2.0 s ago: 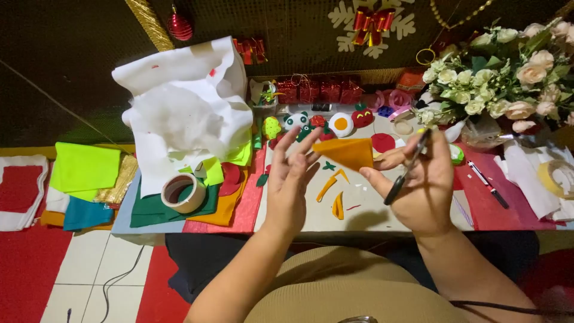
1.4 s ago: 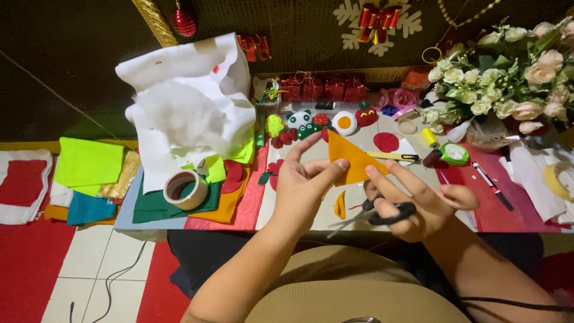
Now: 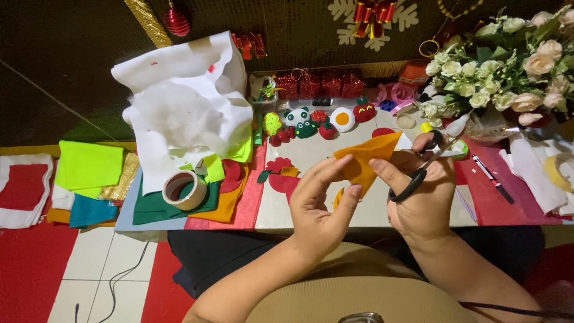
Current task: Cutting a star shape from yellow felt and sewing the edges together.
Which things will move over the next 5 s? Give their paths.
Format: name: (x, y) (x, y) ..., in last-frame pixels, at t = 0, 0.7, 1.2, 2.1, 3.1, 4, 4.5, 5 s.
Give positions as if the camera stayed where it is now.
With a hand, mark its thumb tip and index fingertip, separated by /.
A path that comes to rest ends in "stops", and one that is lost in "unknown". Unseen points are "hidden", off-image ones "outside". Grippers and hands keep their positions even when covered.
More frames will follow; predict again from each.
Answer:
yellow-orange felt triangle: (365, 161) (370, 164) (375, 159) (366, 161) (358, 164) (345, 168) (348, 173) (347, 179)
black-handled scissors: (429, 161) (434, 160) (444, 152) (450, 153) (447, 166) (428, 170) (441, 170) (437, 182)
left hand: (358, 185)/(345, 156) (358, 184)/(357, 157) (335, 177)/(338, 152) (347, 180)/(356, 156) (359, 192)/(371, 171) (346, 181)/(349, 167) (346, 186)/(359, 174) (343, 195)/(357, 180)
right hand: (365, 155)/(408, 145) (371, 159)/(410, 144) (389, 145)/(426, 141) (389, 155)/(432, 136) (385, 164)/(424, 150) (391, 203)/(386, 164) (385, 207)/(407, 162) (394, 228)/(395, 179)

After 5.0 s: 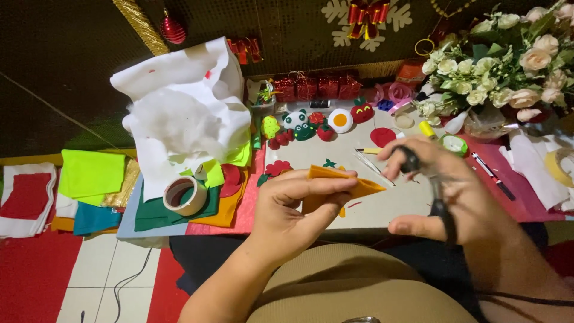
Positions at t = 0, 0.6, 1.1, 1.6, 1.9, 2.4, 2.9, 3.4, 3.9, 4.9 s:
yellow-orange felt triangle: (343, 182) (336, 183) (332, 183) (358, 201) (354, 188) (349, 166) (346, 169) (348, 164) (344, 163) (343, 164)
black-handled scissors: (432, 182) (397, 196) (421, 195) (420, 147) (412, 132) (410, 141) (407, 151) (384, 172) stops
left hand: (339, 197)/(353, 182) (343, 198)/(355, 184) (337, 195)/(348, 179) (345, 241)/(381, 202) (316, 196)/(312, 195) (342, 185)/(353, 173) (337, 180)/(351, 158) (330, 177)/(345, 153) (330, 172)/(340, 148) (327, 174)/(338, 148)
right hand: (391, 229)/(391, 180) (380, 237)/(430, 208) (398, 233)/(406, 191) (377, 171)/(389, 149) (371, 160)/(394, 130) (364, 177)/(390, 141) (361, 178)/(392, 143) (363, 213)/(396, 195) (365, 213)/(400, 197) (363, 206)/(418, 189)

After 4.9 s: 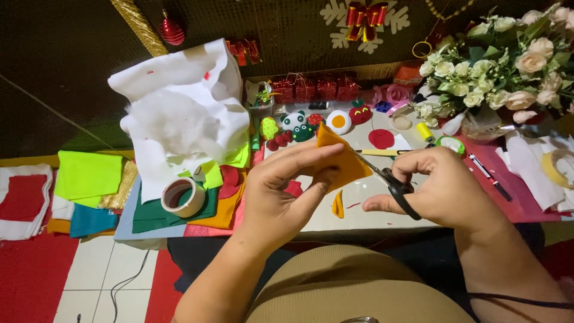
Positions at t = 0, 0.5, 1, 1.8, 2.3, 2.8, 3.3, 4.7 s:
yellow-orange felt triangle: (343, 165) (347, 164) (347, 164) (350, 166) (354, 167) (356, 168) (355, 167) (358, 172)
black-handled scissors: (381, 174) (381, 173) (381, 172) (381, 172) (380, 169) stops
left hand: (328, 175)/(339, 149) (334, 175)/(344, 152) (337, 175)/(337, 153) (335, 178)/(340, 153) (340, 176)/(347, 154) (345, 177)/(349, 152) (342, 175)/(342, 145) (338, 176)/(352, 154)
right hand: (363, 207)/(418, 190) (361, 209)/(412, 191) (362, 205)/(418, 187) (361, 208)/(412, 194) (359, 204)/(415, 187) (366, 192)/(411, 191) (364, 191)/(410, 189) (383, 194)/(405, 189)

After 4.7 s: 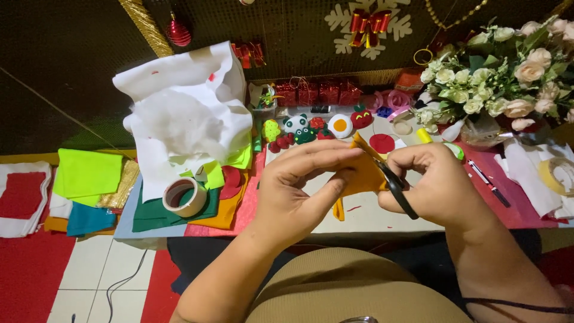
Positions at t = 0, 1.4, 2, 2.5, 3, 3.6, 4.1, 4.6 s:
yellow-orange felt triangle: (362, 172) (343, 154) (351, 161) (347, 164) (349, 170) (340, 174) (336, 175) (335, 173)
black-handled scissors: (382, 167) (414, 145) (448, 144) (425, 166) (422, 184) (396, 182) (391, 182) (390, 182)
left hand: (343, 176)/(357, 154) (325, 158)/(318, 152) (338, 157)/(339, 138) (365, 191)/(373, 181) (352, 187)/(371, 182) (347, 188)/(360, 189) stops
right hand: (386, 196)/(407, 191) (368, 168)/(382, 149) (405, 167)/(420, 186) (370, 178)/(416, 149) (376, 203)/(414, 161) (408, 191)/(427, 177) (428, 195)/(419, 177) (410, 193)/(422, 180)

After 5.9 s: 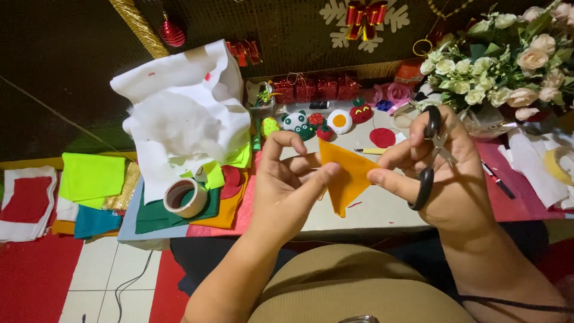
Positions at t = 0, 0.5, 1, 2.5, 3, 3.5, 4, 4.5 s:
yellow-orange felt triangle: (346, 173) (351, 173) (365, 155) (356, 155) (367, 150) (359, 154) (325, 143) (332, 150)
black-handled scissors: (435, 150) (440, 159) (458, 158) (431, 160) (449, 152) (436, 160) (386, 219) (389, 212)
left hand: (333, 166)/(303, 155) (331, 166)/(336, 153) (334, 185)/(315, 141) (375, 198)/(372, 154) (379, 213)/(380, 195) (361, 184)/(354, 143) (330, 161)/(315, 123) (336, 170)/(323, 135)
right hand: (374, 173)/(408, 146) (379, 176)/(414, 150) (400, 165)/(434, 144) (384, 162)/(410, 149) (392, 155)/(420, 146) (378, 172)/(406, 146) (412, 258)/(378, 272) (415, 248)/(386, 272)

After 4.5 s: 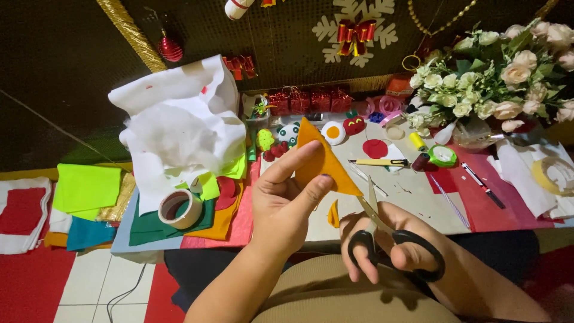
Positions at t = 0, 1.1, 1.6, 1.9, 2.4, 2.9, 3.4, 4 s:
yellow-orange felt triangle: (323, 162) (315, 170) (311, 172) (310, 175) (320, 182) (326, 186) (341, 193) (352, 195)
black-handled scissors: (377, 223) (368, 236) (364, 239) (364, 239) (367, 237) (369, 236) (374, 233) (374, 221)
left hand: (327, 181)/(314, 148) (317, 189)/(308, 156) (316, 195)/(306, 164) (314, 195)/(303, 167) (322, 202)/(312, 176) (326, 203)/(316, 179) (340, 212)/(331, 187) (350, 214)/(344, 188)
right hand: (399, 257)/(376, 281) (393, 287)/(380, 290) (386, 290)/(375, 288) (382, 290)/(378, 285) (391, 284)/(378, 286) (383, 286)/(380, 281) (393, 280)/(378, 273) (389, 263)/(382, 262)

